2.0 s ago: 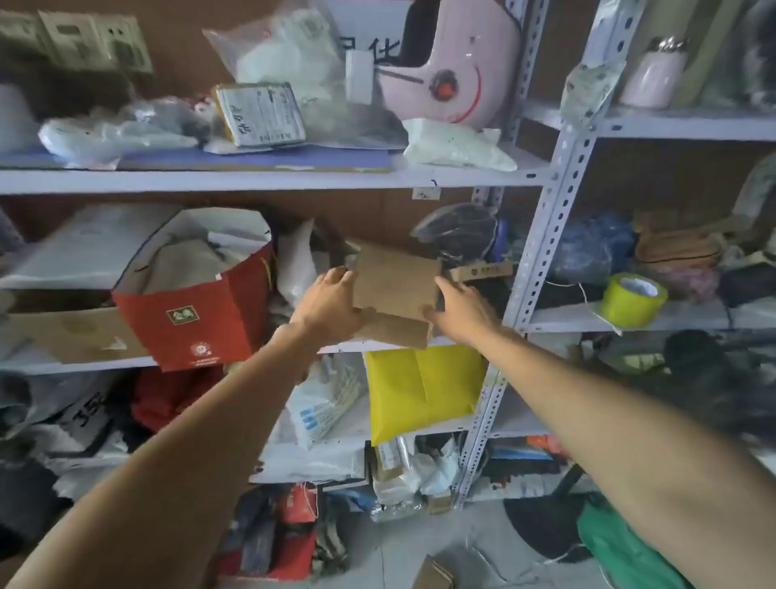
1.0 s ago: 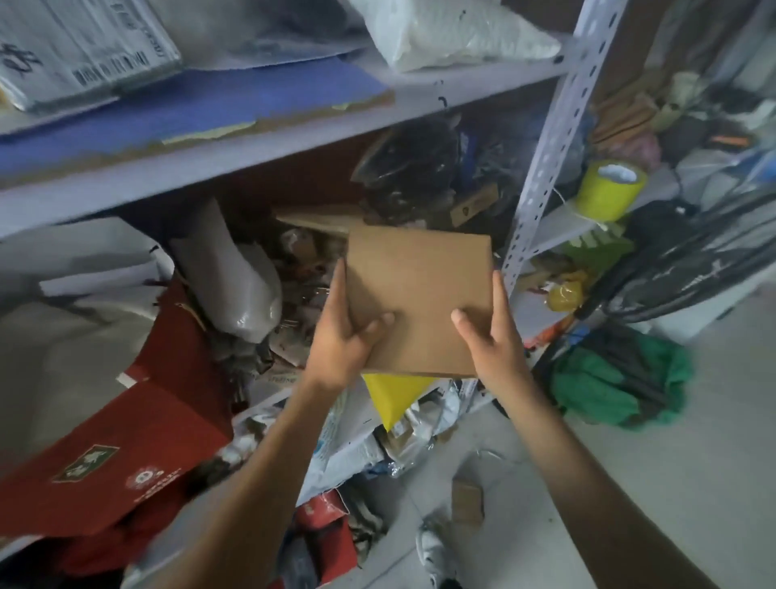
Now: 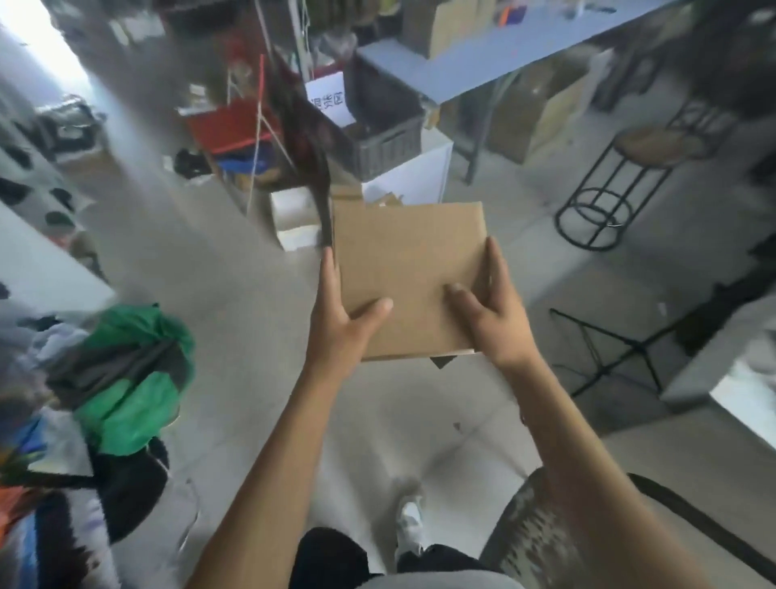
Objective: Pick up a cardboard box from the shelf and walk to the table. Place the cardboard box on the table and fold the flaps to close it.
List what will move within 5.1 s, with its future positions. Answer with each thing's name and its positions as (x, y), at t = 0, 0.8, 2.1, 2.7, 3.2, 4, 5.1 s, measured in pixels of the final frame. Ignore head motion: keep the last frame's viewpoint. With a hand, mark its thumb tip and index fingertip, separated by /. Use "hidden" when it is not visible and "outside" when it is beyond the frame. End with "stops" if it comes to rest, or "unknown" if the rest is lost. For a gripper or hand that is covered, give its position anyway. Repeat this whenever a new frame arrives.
closed square cardboard box: (410, 279) (553, 91) outside outside (525, 4) (524, 13) (523, 17)
left hand: (390, 299)/(330, 244) (531, 95)/(514, 51) outside outside (522, 8)/(506, 5) (523, 10)/outside (525, 3)/outside
right hand: (450, 280)/(490, 234) (580, 96)/(629, 76) outside outside outside (527, 6)/(524, 8) (526, 11)/(514, 12)

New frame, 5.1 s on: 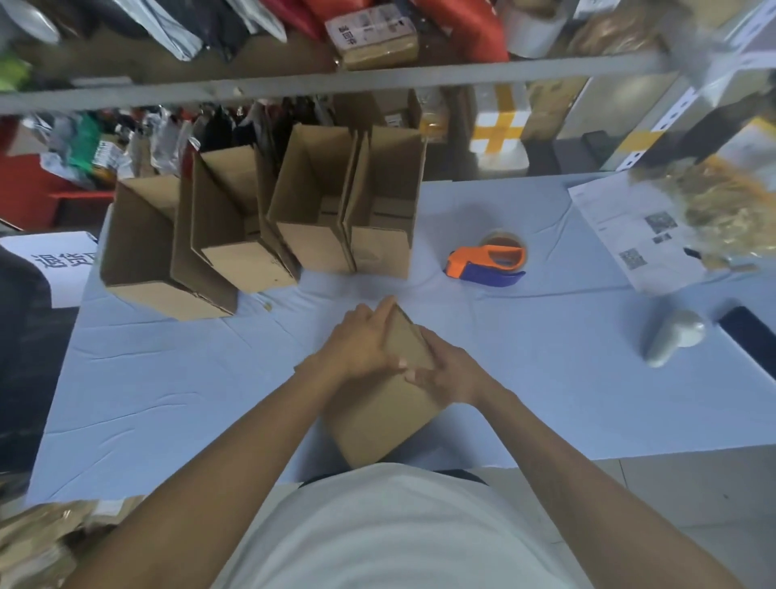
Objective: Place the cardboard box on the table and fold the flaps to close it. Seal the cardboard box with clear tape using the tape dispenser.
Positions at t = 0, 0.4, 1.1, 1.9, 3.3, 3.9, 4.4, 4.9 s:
closed square cardboard box: (383, 391) (391, 378) (394, 399) (405, 401) (379, 350) stops
orange and blue tape dispenser: (487, 261) (487, 261) (487, 261) (487, 261) (487, 261) (497, 314) (490, 345) (479, 339)
left hand: (409, 361)/(390, 296) (380, 335)/(363, 297) (383, 337)/(378, 345) (402, 337)/(400, 342) (422, 374)/(425, 335) (415, 305)/(424, 314) (460, 321)/(463, 319) (430, 332)/(427, 325)
right hand: (404, 375)/(415, 327) (409, 336)/(417, 313) (407, 364)/(411, 338) (412, 331)/(406, 334) (472, 311)/(473, 311) (491, 320)/(505, 290) (482, 370)/(492, 324) (484, 365)/(477, 317)

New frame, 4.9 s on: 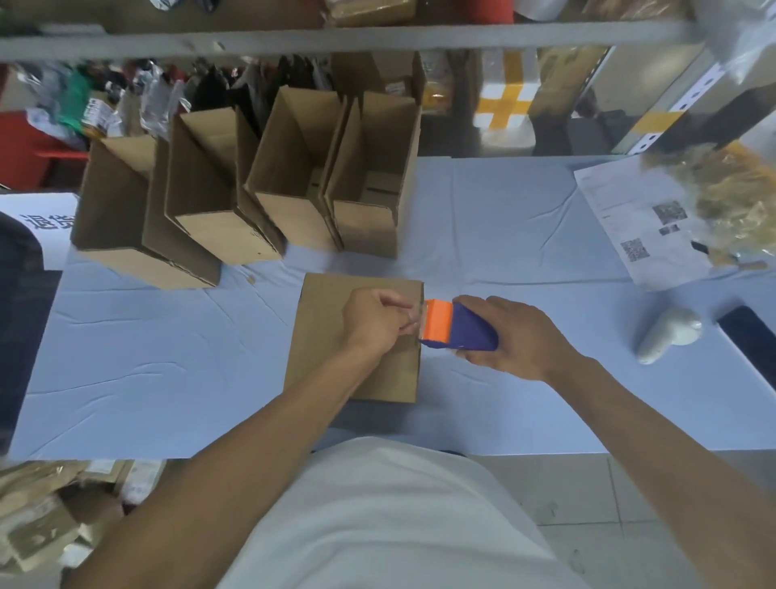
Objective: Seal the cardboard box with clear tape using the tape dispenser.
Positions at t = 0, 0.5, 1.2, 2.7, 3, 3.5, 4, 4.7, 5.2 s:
closed square cardboard box: (354, 338) (358, 336) (356, 333) (337, 341) (343, 347) (350, 346) stops
orange and blue tape dispenser: (460, 325) (473, 336) (465, 357) (486, 331) (461, 330) (467, 325) (457, 340) (494, 347) (474, 349)
left hand: (408, 315)/(405, 308) (384, 313)/(372, 318) (434, 326)/(407, 325) (406, 376)/(403, 337) (413, 376)/(401, 336) (393, 328)/(401, 332) (418, 323)/(421, 324) (377, 345)/(368, 350) (381, 336)/(371, 330)
right hand: (461, 353)/(458, 303) (478, 357)/(469, 317) (476, 361)/(470, 341) (419, 330)/(404, 322) (456, 316)/(464, 309) (485, 331)/(481, 293) (452, 368)/(458, 322) (504, 372)/(492, 337) (492, 370)/(483, 345)

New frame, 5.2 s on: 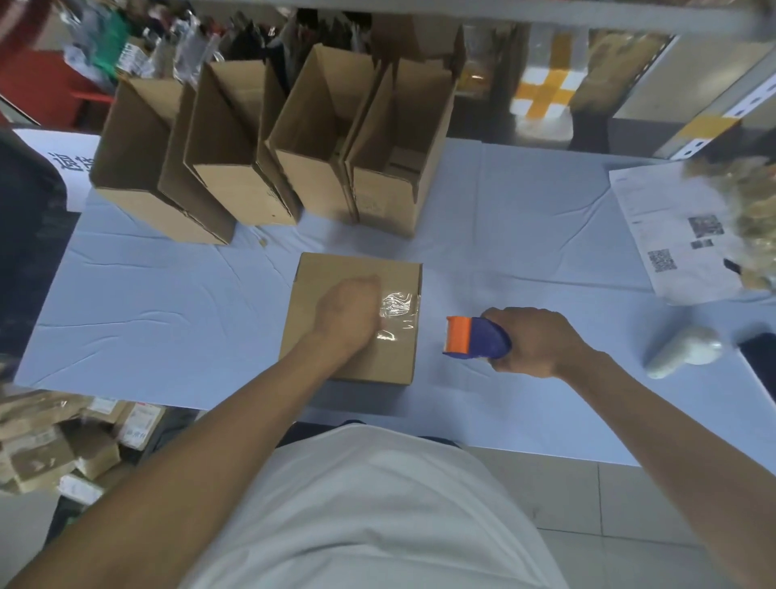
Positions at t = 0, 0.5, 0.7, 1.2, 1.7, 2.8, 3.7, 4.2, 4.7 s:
closed square cardboard box: (353, 317) (351, 315) (350, 315) (328, 308) (319, 339) (339, 376) (333, 365) (327, 297) (339, 319)
orange and blue tape dispenser: (478, 338) (460, 353) (479, 309) (486, 317) stops
left hand: (384, 312)/(375, 304) (414, 333)/(417, 335) (416, 338)/(416, 337) (365, 369)/(385, 333) (323, 324)/(330, 326) (343, 335)/(351, 325) (325, 317)/(331, 320) (327, 323)/(289, 246) (297, 316)/(289, 291)
right hand: (494, 362)/(487, 335) (463, 356)/(476, 343) (464, 325)/(501, 309) (414, 337)/(393, 287) (356, 331)/(355, 313) (364, 336)/(351, 324) (349, 324)/(348, 303) (375, 286)/(408, 243) (372, 327)/(382, 313)

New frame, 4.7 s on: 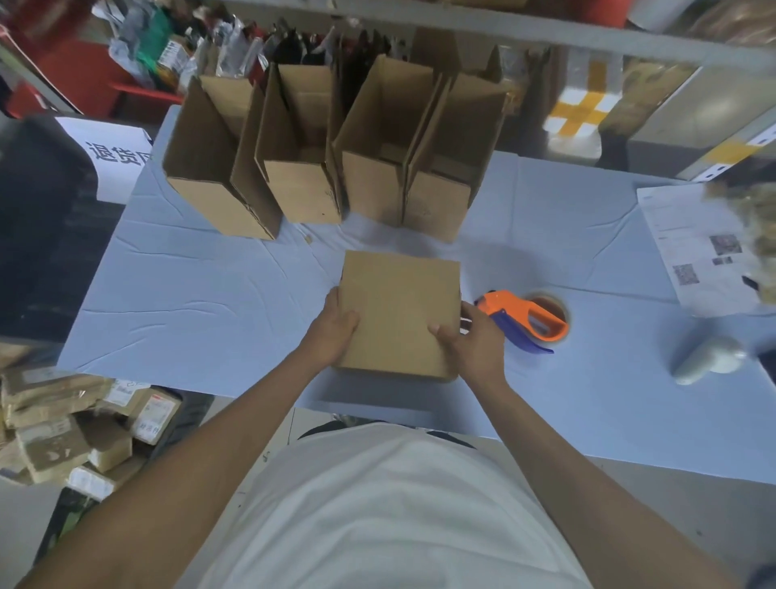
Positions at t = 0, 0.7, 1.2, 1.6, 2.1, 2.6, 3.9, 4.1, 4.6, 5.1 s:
closed square cardboard box: (398, 315) (399, 362) (404, 361) (405, 362) (380, 328) (373, 313) (373, 315) (374, 314) (379, 314) (371, 315)
orange and blue tape dispenser: (525, 319) (525, 319) (525, 319) (525, 319) (525, 319) (521, 311) (504, 327) (503, 326) (489, 326) (491, 328)
left hand: (357, 310)/(345, 286) (428, 333)/(387, 291) (432, 315)/(404, 298) (430, 294)/(416, 300) (421, 331)/(445, 316) (441, 348)/(440, 321) (410, 302)/(412, 309) (407, 301)/(413, 308) (438, 298)/(427, 305) (432, 322)/(433, 326)
right hand: (432, 323)/(439, 311) (424, 312)/(434, 316) (429, 304)/(425, 304) (423, 298)/(419, 295) (441, 330)/(439, 338) (521, 334)/(511, 305) (510, 354)/(503, 316) (509, 353)/(503, 318) (501, 349)/(496, 323) (494, 342)/(499, 321)

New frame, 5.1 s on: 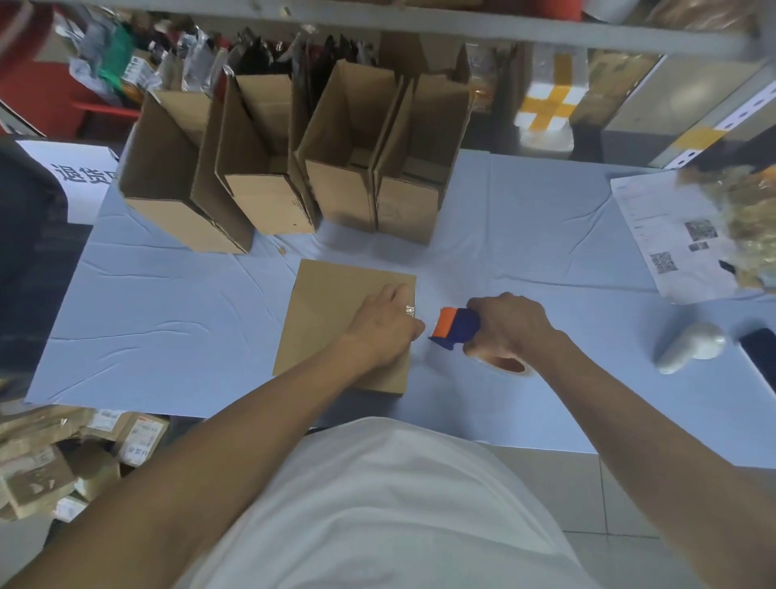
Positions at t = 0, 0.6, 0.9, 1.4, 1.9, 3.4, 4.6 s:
orange and blue tape dispenser: (467, 332) (457, 342) (455, 346) (489, 359) (456, 366) (463, 401) (469, 357)
left hand: (407, 329)/(410, 332) (416, 324)/(418, 325) (390, 321)/(389, 330) (381, 329)/(366, 329) (421, 343)/(397, 343) (375, 347)/(376, 358) (398, 372)/(404, 373)
right hand: (470, 346)/(474, 324) (458, 373)/(455, 330) (459, 380)/(451, 334) (500, 387)/(486, 348) (460, 384)/(460, 360) (472, 431)/(468, 388) (444, 364)/(482, 354)

